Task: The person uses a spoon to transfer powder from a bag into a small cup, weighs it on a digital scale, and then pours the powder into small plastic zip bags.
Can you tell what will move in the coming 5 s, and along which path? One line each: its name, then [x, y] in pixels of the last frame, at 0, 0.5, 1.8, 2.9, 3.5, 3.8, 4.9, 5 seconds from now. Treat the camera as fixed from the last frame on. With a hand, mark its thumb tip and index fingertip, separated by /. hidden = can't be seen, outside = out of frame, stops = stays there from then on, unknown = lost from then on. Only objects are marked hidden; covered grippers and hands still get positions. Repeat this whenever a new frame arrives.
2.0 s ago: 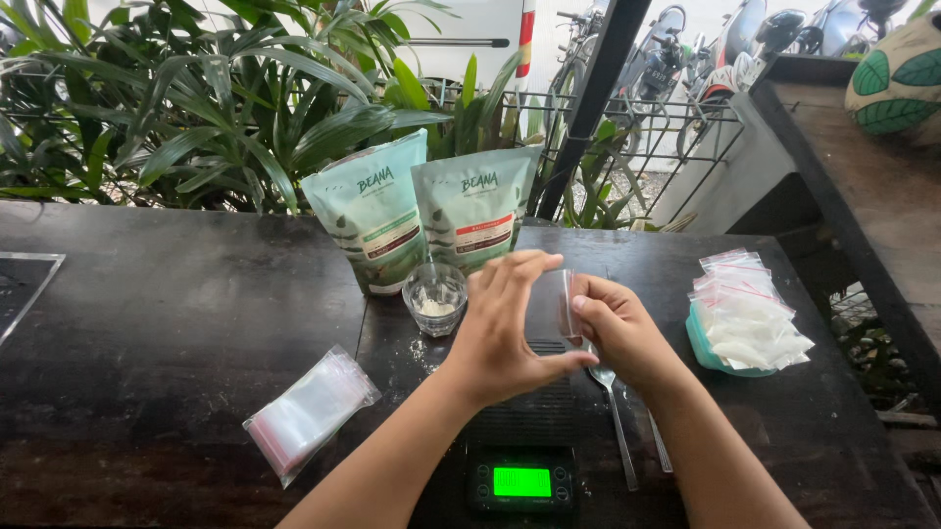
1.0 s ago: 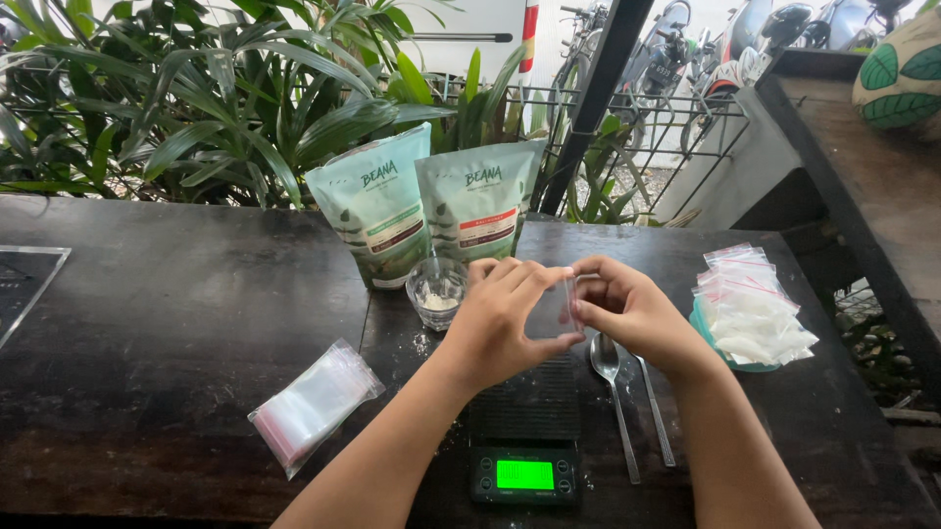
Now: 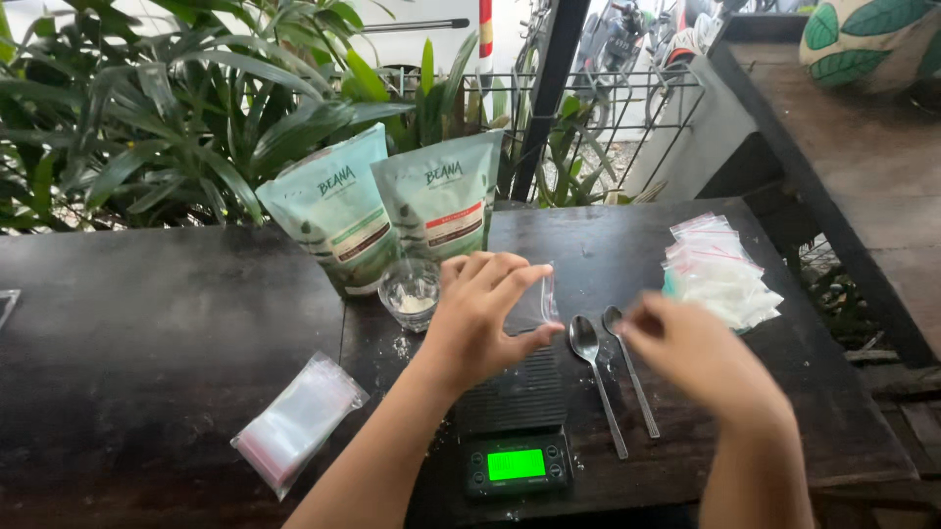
small clear zip bag: [532, 303] [534, 309] [338, 289] [335, 289] [336, 291] [336, 292] [342, 300] [339, 299]
slim long-handled metal spoon: [632, 373] [618, 369] [358, 261] [362, 266] [402, 252] [407, 246] [268, 275] [275, 260]
left hand: [563, 328]/[547, 274] [566, 335]/[550, 279] [384, 304]/[340, 255] [377, 298]/[344, 258] [378, 300]/[345, 258] [380, 303]/[345, 257] [384, 307]/[355, 269] [384, 306]/[352, 267]
right hand: [619, 329]/[625, 343] [633, 372]/[641, 386] [434, 246]/[439, 266] [438, 254]/[440, 260] [459, 220]/[451, 238] [467, 205]/[467, 225] [435, 230]/[421, 246] [456, 201]/[441, 224]

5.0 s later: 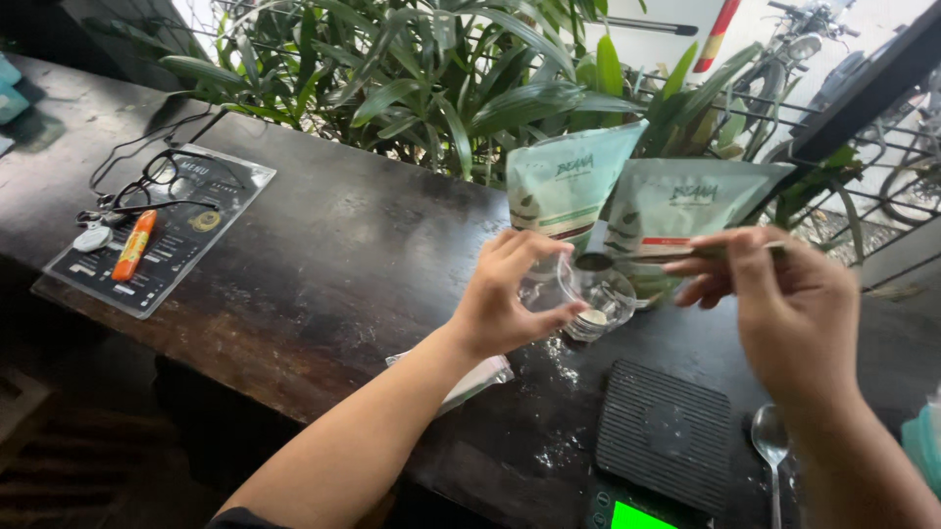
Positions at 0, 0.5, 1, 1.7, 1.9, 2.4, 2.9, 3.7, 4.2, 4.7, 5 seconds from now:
slim long-handled metal spoon: [669, 256] [645, 284] [641, 288] [690, 251] [683, 250] [643, 269] [691, 306] [631, 311] [658, 304] [679, 302] [714, 293]
left hand: [587, 309]/[569, 258] [586, 296]/[569, 243] [583, 295]/[568, 244] [580, 295]/[566, 246] [583, 304]/[570, 252] [584, 309]/[574, 259] [591, 307]/[577, 253] [590, 294]/[577, 252] [586, 288]/[574, 248] [587, 292]/[574, 248] [593, 301]/[579, 252]
right hand: [735, 234]/[694, 251] [667, 255]/[647, 275] [676, 252]/[653, 281] [751, 218]/[714, 238] [749, 219]/[708, 243] [679, 259]/[644, 257] [750, 295]/[710, 307] [669, 322]/[648, 317] [717, 294]/[682, 309] [744, 290]/[707, 304] [801, 290]/[750, 301]

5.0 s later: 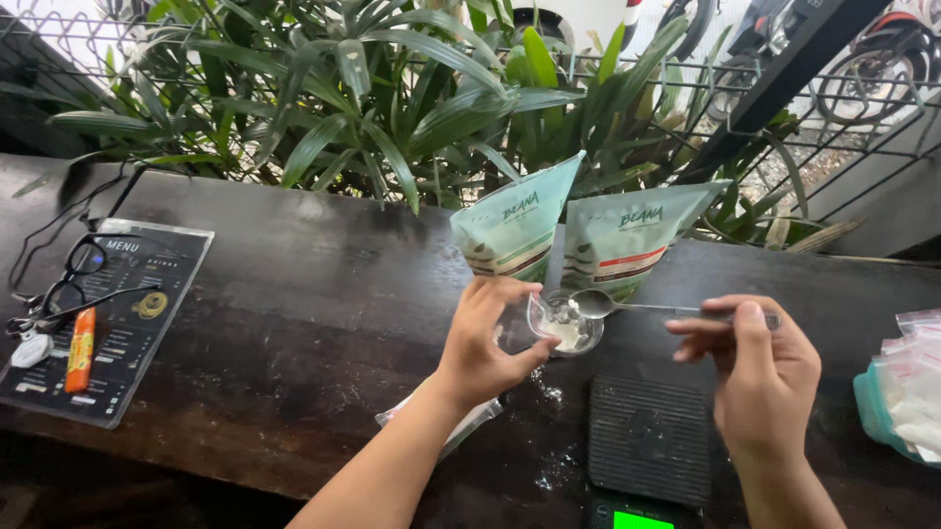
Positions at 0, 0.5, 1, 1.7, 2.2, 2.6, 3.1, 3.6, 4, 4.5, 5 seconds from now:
slim long-handled metal spoon: [670, 310] [611, 339] [666, 323] [599, 336] [617, 323] [624, 326] [634, 329] [670, 311] [631, 327] [601, 337] [637, 322]
right hand: [749, 302]/[705, 314] [654, 346]/[623, 344] [736, 330]/[697, 329] [626, 339]/[609, 336] [661, 317]/[632, 325] [675, 310]/[637, 324] [686, 306]/[647, 324] [744, 303]/[701, 316] [695, 321]/[658, 334] [650, 341]/[620, 346] [689, 331]/[662, 327]

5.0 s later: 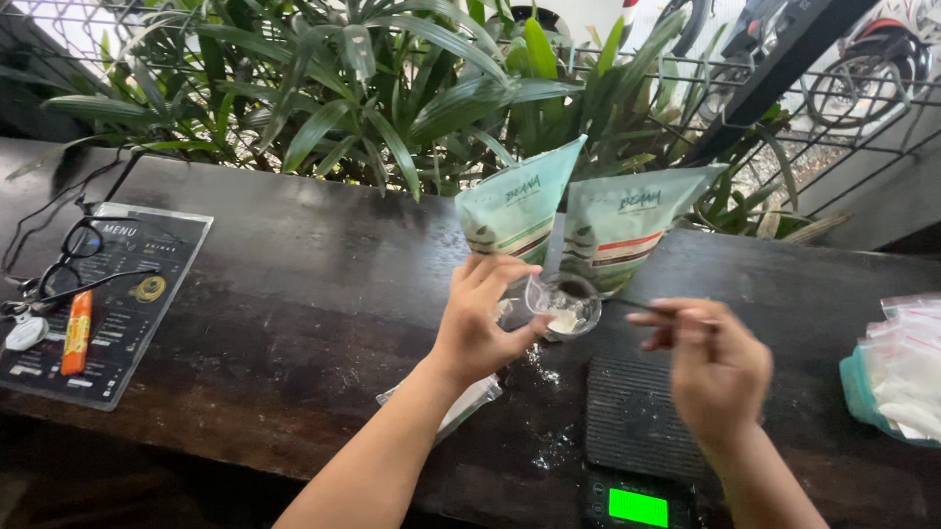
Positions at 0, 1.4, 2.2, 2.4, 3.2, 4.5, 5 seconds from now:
slim long-handled metal spoon: [635, 304] [621, 311] [656, 286] [640, 297] [614, 311] [603, 316] [613, 310]
right hand: [686, 312]/[660, 309] [676, 293]/[635, 306] [742, 281]/[691, 286] [729, 294]/[673, 297] [674, 312]/[628, 318] [634, 314]/[606, 318] [658, 298]/[621, 306]

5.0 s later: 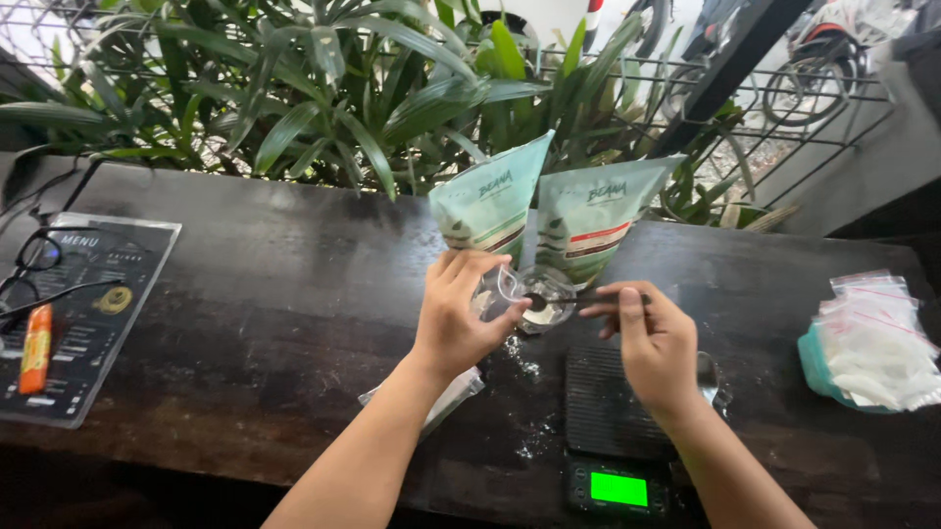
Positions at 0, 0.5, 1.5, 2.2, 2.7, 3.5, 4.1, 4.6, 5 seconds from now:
small clear zip bag: [496, 292] [490, 291] [510, 307] [506, 304] [500, 299] stops
slim long-handled metal spoon: [585, 300] [599, 295] [572, 308] [578, 311] [634, 287] [576, 305] [573, 307] [586, 304] [593, 301]
left hand: [531, 299]/[507, 263] [526, 296]/[503, 260] [541, 324]/[525, 280] [538, 323]/[522, 278] [533, 311]/[516, 271] [533, 304]/[512, 265] stops
right hand: [628, 287]/[593, 296] [657, 278]/[619, 289] [615, 314]/[586, 312] [631, 314]/[601, 316] [705, 284]/[665, 288] [607, 298]/[588, 302] [605, 297]/[582, 307] [623, 284]/[594, 301] [639, 279]/[607, 296]

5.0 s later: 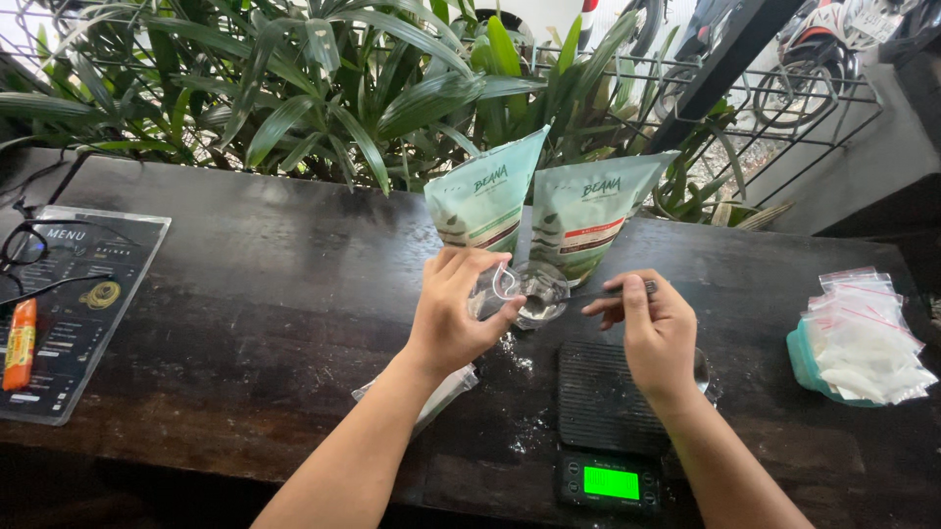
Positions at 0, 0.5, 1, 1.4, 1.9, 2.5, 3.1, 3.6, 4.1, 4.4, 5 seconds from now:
slim long-handled metal spoon: [588, 297] [593, 296] [595, 295] [608, 286] [603, 288] [577, 302] [581, 294] [579, 299] [593, 293] [594, 292] [583, 296]
left hand: [526, 297]/[509, 260] [523, 295]/[503, 259] [520, 293]/[503, 259] [525, 297]/[507, 260] [533, 309]/[518, 266] [532, 313]/[522, 269] [524, 296]/[502, 254] [523, 298]/[502, 258] [523, 297]/[501, 257] [521, 297]/[501, 258] [533, 316]/[518, 270]
right hand: [633, 275]/[602, 292] [648, 269]/[615, 291] [651, 269]/[618, 290] [669, 266]/[633, 282] [671, 279]/[632, 290] [623, 298]/[587, 304] [623, 283]/[593, 297] [622, 281]/[592, 300] [648, 270]/[617, 288] [653, 268]/[622, 286] [634, 294]/[609, 300]

